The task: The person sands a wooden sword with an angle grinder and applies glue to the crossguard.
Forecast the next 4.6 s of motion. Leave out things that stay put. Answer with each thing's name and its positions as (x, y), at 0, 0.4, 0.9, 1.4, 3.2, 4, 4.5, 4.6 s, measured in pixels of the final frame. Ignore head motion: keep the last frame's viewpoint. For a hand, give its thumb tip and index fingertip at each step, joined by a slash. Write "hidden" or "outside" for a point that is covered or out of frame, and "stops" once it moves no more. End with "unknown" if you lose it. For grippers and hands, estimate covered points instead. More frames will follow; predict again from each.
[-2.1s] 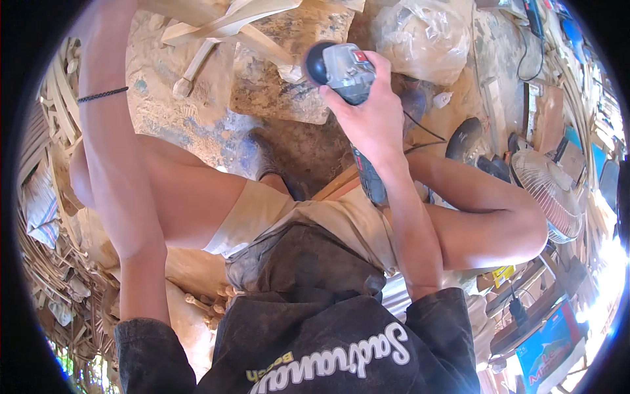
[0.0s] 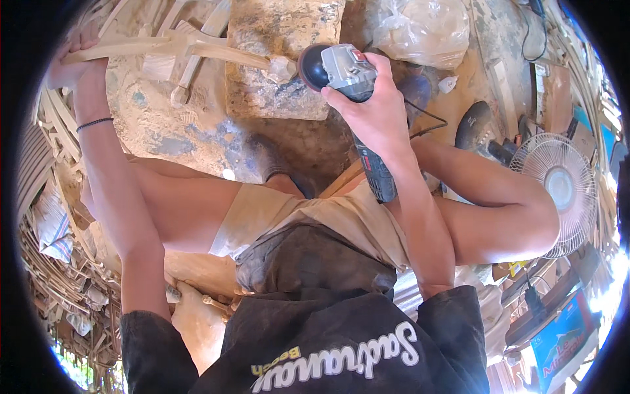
angle grinder with sanding disc: (358, 113) (352, 109) (362, 110) (352, 106) (342, 103) (355, 99) (354, 97) (347, 95)
wooden sword with crossguard: (138, 45) (133, 50) (142, 41) (143, 42) (142, 39) (142, 46) (133, 62) (130, 65)
right hand: (328, 92)/(365, 58) (322, 103)/(357, 68) (333, 93)/(373, 63) (323, 97)/(361, 62) (317, 100)/(351, 62) (329, 96)/(367, 61) (321, 88)/(361, 58) (316, 86)/(355, 55)

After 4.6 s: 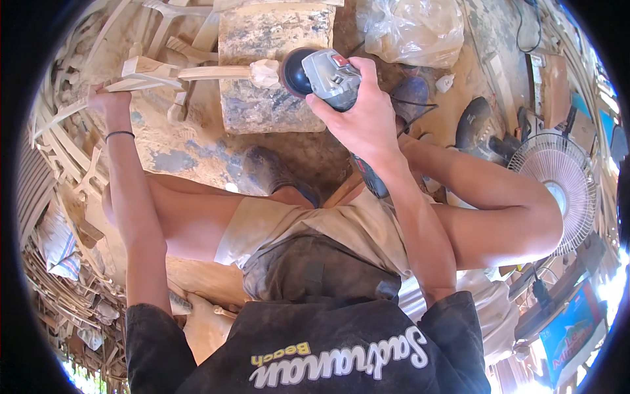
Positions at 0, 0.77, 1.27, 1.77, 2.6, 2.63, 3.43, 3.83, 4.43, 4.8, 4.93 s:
angle grinder with sanding disc: (345, 106) (354, 106) (340, 106) (385, 110) (387, 121) (380, 121) (356, 128) (353, 126) (349, 131) (355, 125) (372, 122)
wooden sword with crossguard: (126, 84) (142, 87) (141, 87) (140, 87) (109, 101) (108, 101) (109, 117) (110, 118) (102, 127) (108, 135) (100, 144)
left hand: (102, 81)/(103, 85) (117, 88)/(121, 91) (116, 87)/(124, 78) (101, 88)/(78, 104) (195, 72)/(192, 45) (194, 74)/(192, 47) (183, 95)/(183, 69) (179, 91)/(181, 70) (188, 86)/(175, 71) (198, 95)/(185, 71) (204, 97)/(194, 67)
right hand: (313, 100)/(350, 65) (322, 99)/(361, 66) (311, 102)/(346, 67) (358, 87)/(400, 67) (350, 111)/(397, 66) (343, 113)/(392, 64) (314, 138)/(362, 69) (313, 135)/(362, 68) (306, 137)/(360, 74) (314, 126)/(364, 71) (333, 118)/(382, 74)

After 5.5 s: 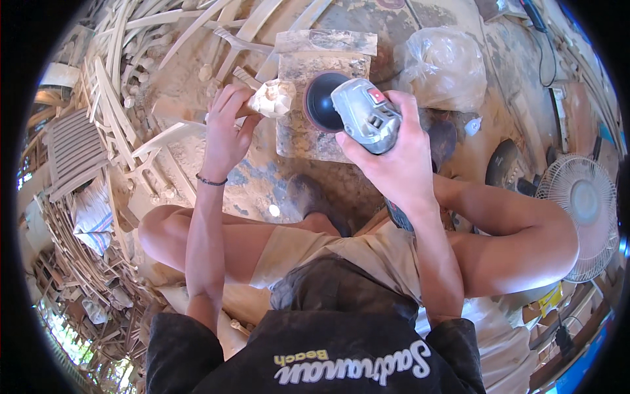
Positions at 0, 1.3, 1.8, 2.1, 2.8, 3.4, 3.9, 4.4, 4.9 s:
angle grinder with sanding disc: (374, 140) (401, 149) (403, 153) (387, 158) (374, 150) (383, 151) (386, 154) (379, 153) (381, 153)
wooden sword with crossguard: (177, 132) (191, 150) (209, 137) (203, 123) (205, 119) (208, 86) (215, 78) (206, 78) (196, 85)
left hand: (258, 116)/(254, 96) (206, 113)/(194, 102) (215, 126)/(224, 126) (219, 115)/(212, 120) (224, 107)/(215, 109) (182, 76)/(167, 79) (172, 75)/(181, 68) (166, 75)/(173, 65) (216, 83)/(201, 80)
right hand: (343, 137)/(385, 98) (374, 128)/(407, 110) (374, 134)/(409, 110) (361, 142)/(394, 117) (351, 139)/(383, 113) (359, 137)/(393, 112) (364, 142)/(396, 118) (357, 142)/(390, 117) (359, 140)/(393, 117)

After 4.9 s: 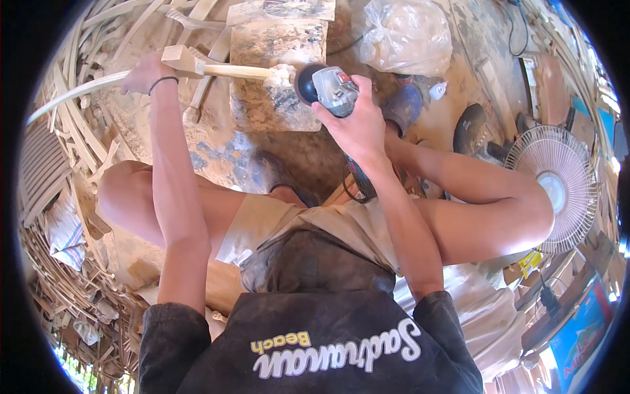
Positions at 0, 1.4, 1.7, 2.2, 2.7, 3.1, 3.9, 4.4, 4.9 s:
angle grinder with sanding disc: (342, 118) (347, 113) (342, 114) (339, 113) (343, 112) (354, 119) (350, 115) (348, 113) (359, 114)
wooden sword with crossguard: (148, 71) (155, 62) (168, 43) (172, 35) (176, 26) (179, 34) (196, 16) (201, 5) (167, 29)
left hand: (168, 66)/(153, 65) (163, 62)/(151, 65) (132, 38)/(123, 42) (136, 28)/(118, 38) (111, 42)/(120, 19) (158, 25)/(117, 36) outside/(133, 9) (170, 0)/(129, 7) (153, 14)/(123, 34)
right hand: (317, 107)/(353, 82) (322, 104)/(360, 78) (317, 106)/(355, 78) (317, 107)/(351, 77) (321, 104)/(358, 77) (327, 103)/(365, 80) (328, 106)/(365, 80) (327, 104)/(363, 75) (335, 98)/(373, 74)

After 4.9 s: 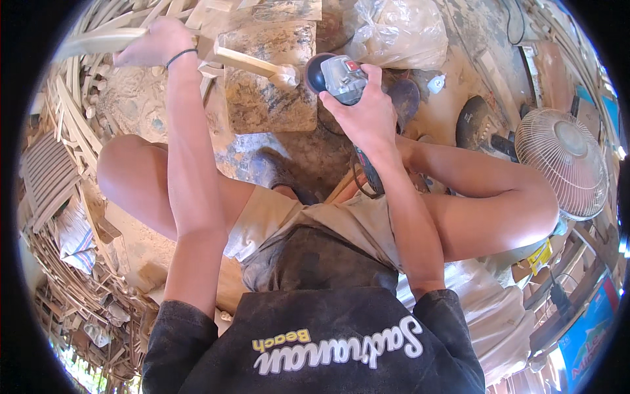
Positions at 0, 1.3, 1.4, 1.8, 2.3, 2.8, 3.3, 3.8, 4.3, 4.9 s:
angle grinder with sanding disc: (352, 110) (348, 105) (347, 106) (320, 104) (313, 69) (41, 272) hidden hidden (386, 102) outside
wooden sword with crossguard: (165, 39) (165, 54) (167, 51) (173, 38) (109, 62) (97, 123) (73, 286) hidden (102, 98) (105, 97)
left hand: (150, 26)/(124, 46) (138, 46)/(127, 51) (154, 39)/(131, 52) (157, 27)/(117, 51) (90, 47)/(85, 38) (58, 137)/(71, 109) unknown
right hand: (327, 96)/(365, 70) (327, 95)/(366, 72) (327, 95)/(366, 70) (312, 105)/(344, 69) (345, 68)/(362, 51) (347, 14)/(317, 36) outside/(307, 27) (409, 17)/(339, 35) (389, 39)/(356, 42) outside

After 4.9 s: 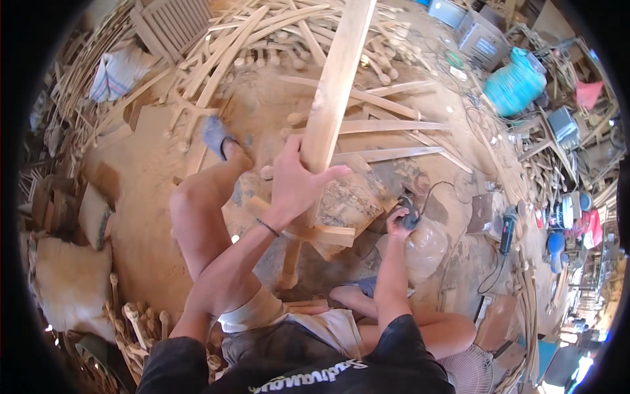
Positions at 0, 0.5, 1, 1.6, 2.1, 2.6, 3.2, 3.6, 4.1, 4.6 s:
angle grinder with sanding disc: (406, 213) (397, 224) stops
wooden sword with crossguard: (320, 138) (330, 156) (327, 165) (310, 176) (344, 161) (366, 168) (348, 195) (354, 193) (357, 180) (363, 173)
left hand: (347, 168)/(318, 144) (365, 151)/(339, 136) (355, 173)/(341, 148) (322, 210)/(343, 175) (361, 179)/(352, 163) (391, 180)/(386, 160) (404, 167)/(390, 140) (400, 170)/(388, 142) (393, 169)/(382, 150) (387, 168)/(380, 155)
right hand: (416, 209)/(403, 199) (382, 240)/(374, 248) (393, 252)/(393, 254) (405, 255)/(408, 259) (410, 252)/(413, 256) (391, 216)/(394, 213) (352, 224)/(362, 198) (355, 223)/(362, 196) (371, 230)/(377, 208) (348, 239)/(356, 214)

